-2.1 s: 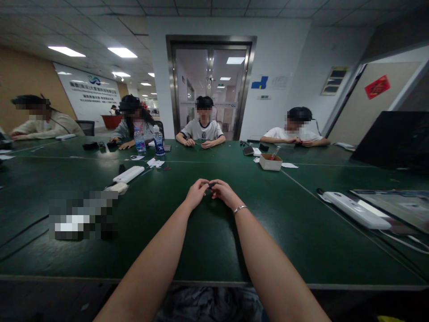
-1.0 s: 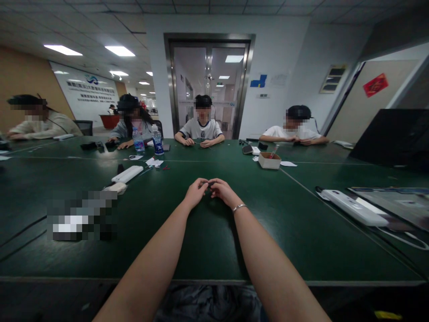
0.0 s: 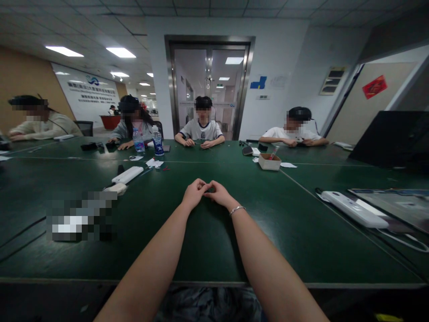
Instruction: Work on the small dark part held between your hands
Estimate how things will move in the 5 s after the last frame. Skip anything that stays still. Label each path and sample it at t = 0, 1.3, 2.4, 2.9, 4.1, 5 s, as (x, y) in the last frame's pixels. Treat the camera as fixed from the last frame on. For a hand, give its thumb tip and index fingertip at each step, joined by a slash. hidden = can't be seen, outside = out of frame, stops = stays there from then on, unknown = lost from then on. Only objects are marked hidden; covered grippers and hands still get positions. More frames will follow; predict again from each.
small black adapter: (209, 190) (327, 227) (359, 240) stops
small black adapter with metal plug: (105, 234) (102, 226) (197, 182) (201, 186) (209, 187) (206, 187)
left hand: (209, 185)/(206, 187) (112, 220)/(110, 216) (204, 183)/(200, 183) (205, 182)/(204, 183) (208, 185)/(207, 183) (205, 182)/(204, 186)
right hand: (205, 195)/(209, 190) (326, 222)/(328, 219) (350, 213)/(360, 203) (215, 187)/(215, 188) (212, 184)/(211, 183) (210, 186)/(211, 182)

